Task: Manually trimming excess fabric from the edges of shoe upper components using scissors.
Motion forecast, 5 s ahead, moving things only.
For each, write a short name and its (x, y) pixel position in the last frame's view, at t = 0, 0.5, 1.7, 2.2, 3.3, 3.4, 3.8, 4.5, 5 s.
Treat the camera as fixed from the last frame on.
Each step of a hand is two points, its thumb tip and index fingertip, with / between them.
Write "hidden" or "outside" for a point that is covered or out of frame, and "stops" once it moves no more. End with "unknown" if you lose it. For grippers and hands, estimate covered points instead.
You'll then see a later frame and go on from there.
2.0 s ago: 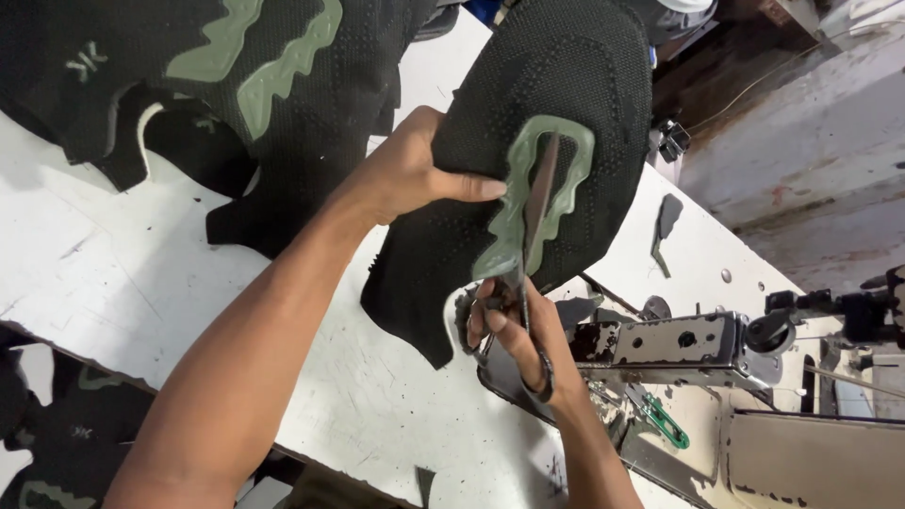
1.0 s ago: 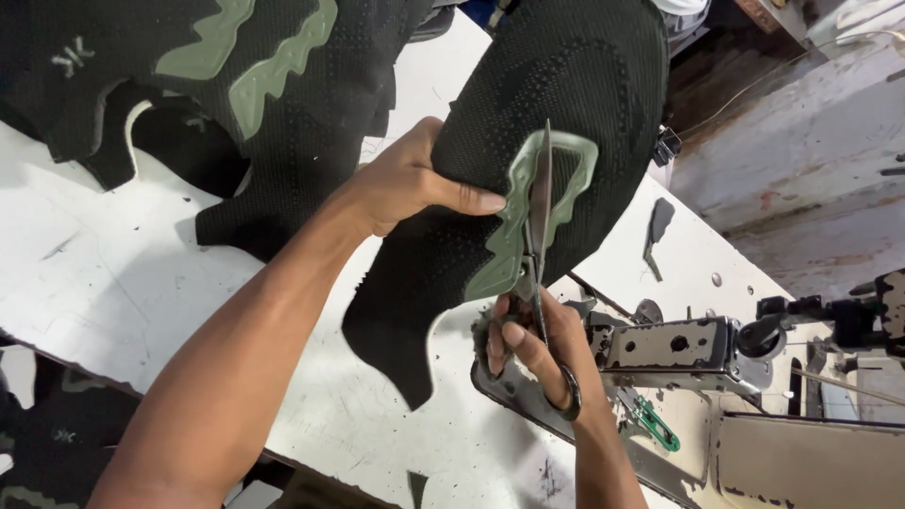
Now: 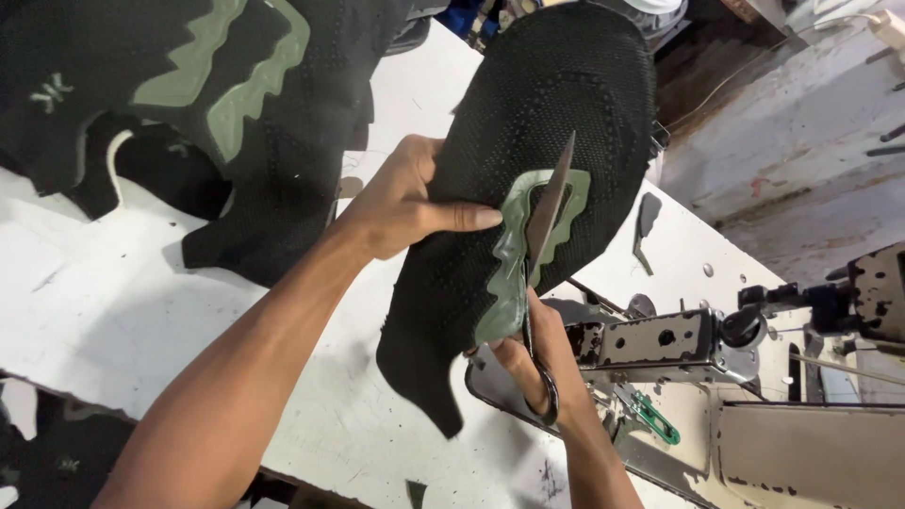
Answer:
black knit shoe upper with green trim: (509, 205) (504, 206) (484, 218) (511, 233) (529, 224) (531, 231) (536, 239) (480, 171) (495, 149)
large metal scissors: (530, 283) (526, 274) (509, 182) (522, 151) (484, 183) (489, 186) (507, 200) (490, 189) (494, 181)
left hand: (491, 223)/(493, 202) (485, 218)/(484, 208) (475, 167)/(478, 137) (477, 175)/(471, 139) (432, 150)/(428, 107) (440, 170)/(443, 121) (445, 187)/(452, 131) (452, 187)/(464, 146) (477, 187)/(479, 147)
right hand: (497, 339)/(486, 310) (502, 337)/(490, 316) (480, 291)/(489, 269) (477, 277)/(475, 262) (484, 282)/(483, 286) (477, 286)/(473, 287) (456, 278)/(454, 299) (450, 285)/(443, 287) (467, 287)/(464, 284)

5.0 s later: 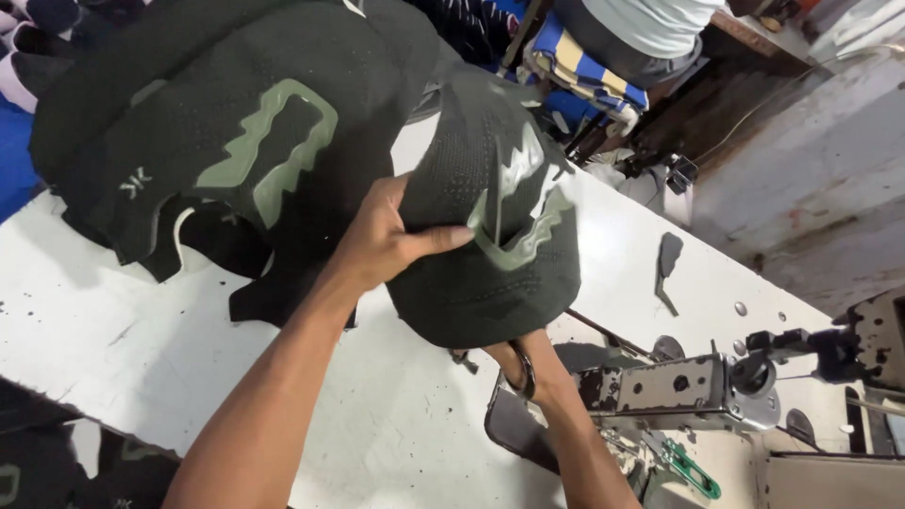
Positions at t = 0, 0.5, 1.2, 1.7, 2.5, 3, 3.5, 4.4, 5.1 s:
black knit shoe upper with green trim: (484, 205) (474, 218) (461, 219) (473, 217) (471, 231) (484, 248) (480, 257) (493, 264) (474, 214)
large metal scissors: (496, 226) (481, 228) (483, 217) (501, 228) (500, 244) (512, 255) (508, 267) (524, 259) (598, 396)
left hand: (468, 241)/(470, 203) (460, 215)/(460, 192) (449, 208)/(447, 179) (469, 223)/(464, 202) (455, 222)/(449, 206) (471, 236)/(465, 212) (459, 239)/(449, 200) (471, 234)/(463, 188) (458, 190)/(480, 174)
right hand: (475, 331)/(473, 328) (491, 328)/(492, 332) (466, 344)/(473, 354) (483, 337)/(484, 326) (494, 366)/(494, 352) (530, 416)/(531, 397) (565, 456)/(567, 432) (637, 451)/(642, 419) (618, 433)/(595, 412)

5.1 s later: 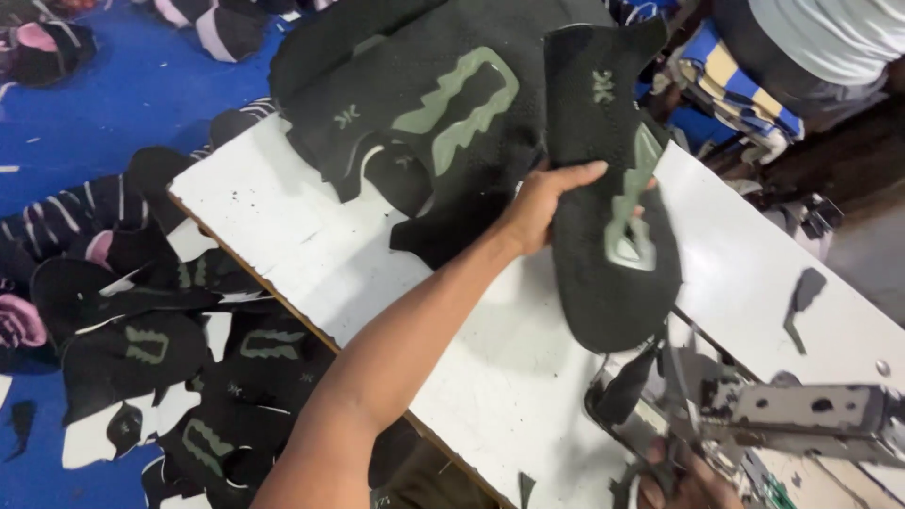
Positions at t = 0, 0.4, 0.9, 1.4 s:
black knit shoe upper with green trim: (611, 198) (605, 227) (598, 264) (596, 271)
large metal scissors: (679, 421) (696, 435) (670, 342) (667, 347)
left hand: (603, 171)/(624, 163) (605, 192)/(621, 178) (610, 231)/(623, 210) (611, 241)/(622, 204)
right hand: (694, 464)/(671, 437) (687, 477)/(666, 451) (660, 376)/(636, 384) (652, 382)/(633, 388)

